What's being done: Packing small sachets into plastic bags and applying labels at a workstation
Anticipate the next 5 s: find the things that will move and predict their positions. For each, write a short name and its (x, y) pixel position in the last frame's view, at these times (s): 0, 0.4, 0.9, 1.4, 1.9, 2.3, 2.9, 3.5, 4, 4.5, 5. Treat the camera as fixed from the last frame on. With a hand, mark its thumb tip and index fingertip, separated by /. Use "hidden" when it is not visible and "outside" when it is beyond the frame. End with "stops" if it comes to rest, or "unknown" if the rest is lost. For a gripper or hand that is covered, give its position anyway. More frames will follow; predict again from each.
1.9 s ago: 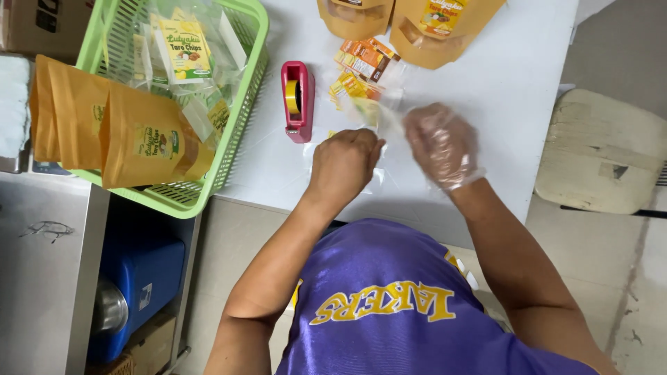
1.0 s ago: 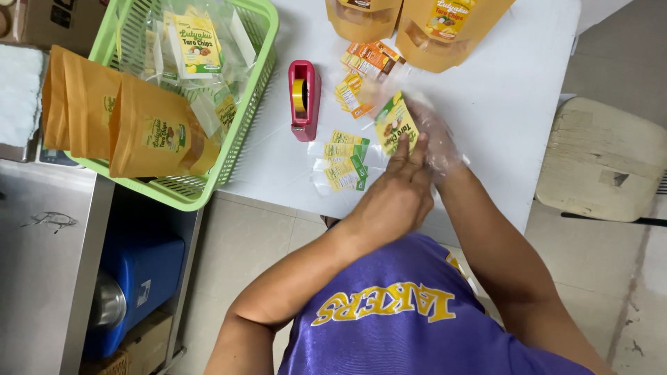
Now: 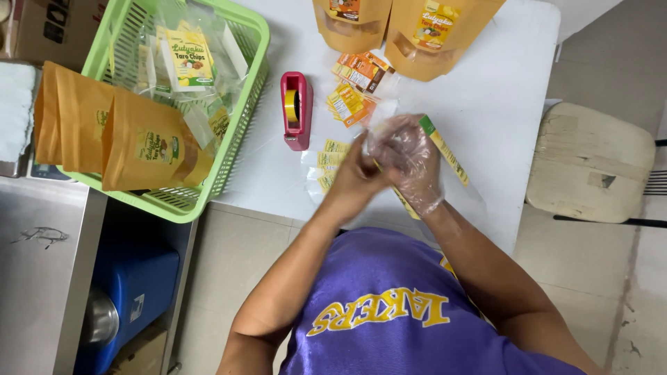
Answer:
clear plastic bag with yellow-green label: (419, 165) (420, 174) (409, 191) (428, 184) (432, 184) (430, 176) (420, 181) (411, 191) (408, 192) stops
left hand: (406, 174)/(372, 134) (372, 136)/(382, 134) (378, 140)/(384, 130) (377, 135)/(387, 119) (384, 141)/(389, 138) (374, 143)/(387, 136) (371, 156)/(383, 140) (292, 135)/(296, 134) (293, 130)/(294, 133) (295, 141)/(297, 144) (302, 152)/(300, 151)
right hand: (363, 155)/(384, 122) (378, 153)/(379, 140) (392, 165)/(379, 154) (411, 168)/(389, 154) (391, 164)/(386, 159) (381, 166)/(379, 162) (381, 163)/(370, 154) (378, 169)/(374, 170) (378, 170)/(371, 172) (374, 164)/(368, 164) (373, 167)/(369, 168)

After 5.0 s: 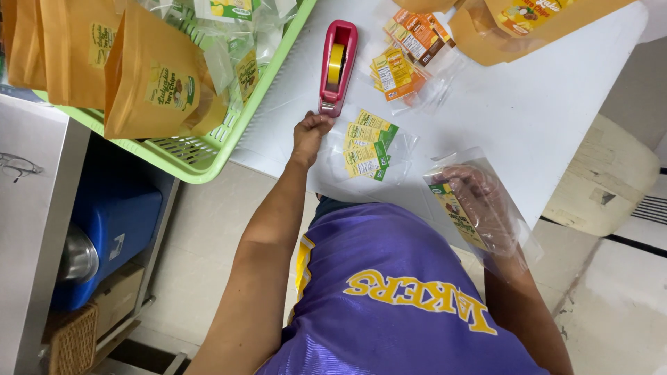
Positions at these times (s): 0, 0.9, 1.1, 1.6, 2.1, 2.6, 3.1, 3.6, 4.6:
clear plastic bag with yellow-green label: (479, 211) (480, 210) (480, 210) (484, 211) (504, 234) (516, 245) (511, 242) (529, 235) (448, 190)
left hand: (335, 121)/(331, 118) (335, 119)/(334, 119) (334, 117)/(334, 119) (330, 120)/(328, 123) (453, 178)/(437, 185) (473, 197)/(450, 202) (468, 204)/(447, 210) (470, 193)/(439, 209) (399, 177)/(407, 128)
right hand: (448, 178)/(440, 176) (447, 177)/(437, 174) (448, 177)/(438, 172) (445, 186)/(443, 177) (448, 203)/(445, 198) (459, 223)/(458, 218) (517, 192)/(504, 211) (540, 227)/(534, 233) (432, 201)/(424, 194)

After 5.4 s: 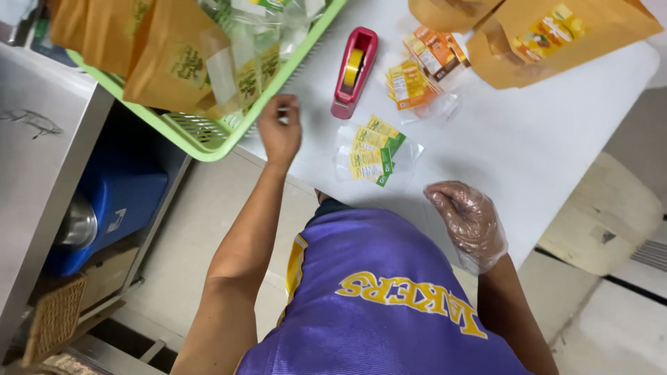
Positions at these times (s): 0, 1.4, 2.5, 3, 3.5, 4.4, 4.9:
clear plastic bag with yellow-green label: (372, 167) (390, 141) (491, 150) (503, 157) (512, 163) (474, 137) (499, 153)
left hand: (294, 102)/(295, 97) (361, 150)/(366, 154) (456, 178)/(452, 177) (458, 185)/(450, 182) (452, 201)/(452, 178) (457, 194)/(449, 190) (499, 227)/(484, 221)
right hand: (434, 195)/(429, 192) (406, 182)/(413, 158) (454, 176)/(447, 164) (453, 182)/(454, 172) (459, 183)/(457, 190) (472, 151)/(479, 128) (455, 129)/(478, 96)

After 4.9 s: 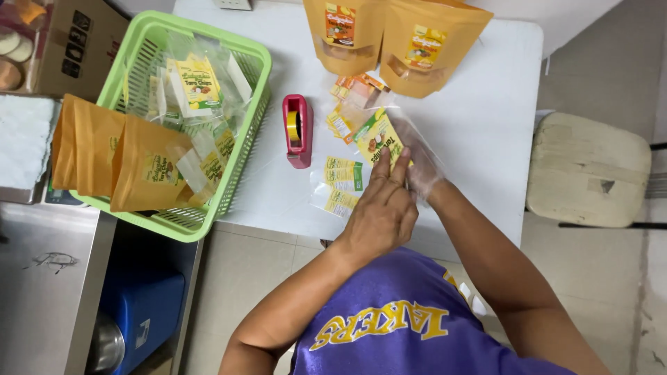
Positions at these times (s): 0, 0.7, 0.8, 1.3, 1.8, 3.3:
clear plastic bag with yellow-green label: (384, 141) (405, 174) (407, 172) (414, 173) (423, 176) (414, 186)
left hand: (414, 198)/(405, 199) (421, 162)/(392, 148) (430, 166)/(399, 156) (335, 134)/(345, 112) (370, 151)/(377, 146) (327, 155)/(330, 137)
right hand: (378, 140)/(382, 108) (375, 143)/(372, 128) (370, 142)/(377, 136) (360, 155)/(372, 139) (389, 152)/(379, 151) (367, 174)/(369, 168)

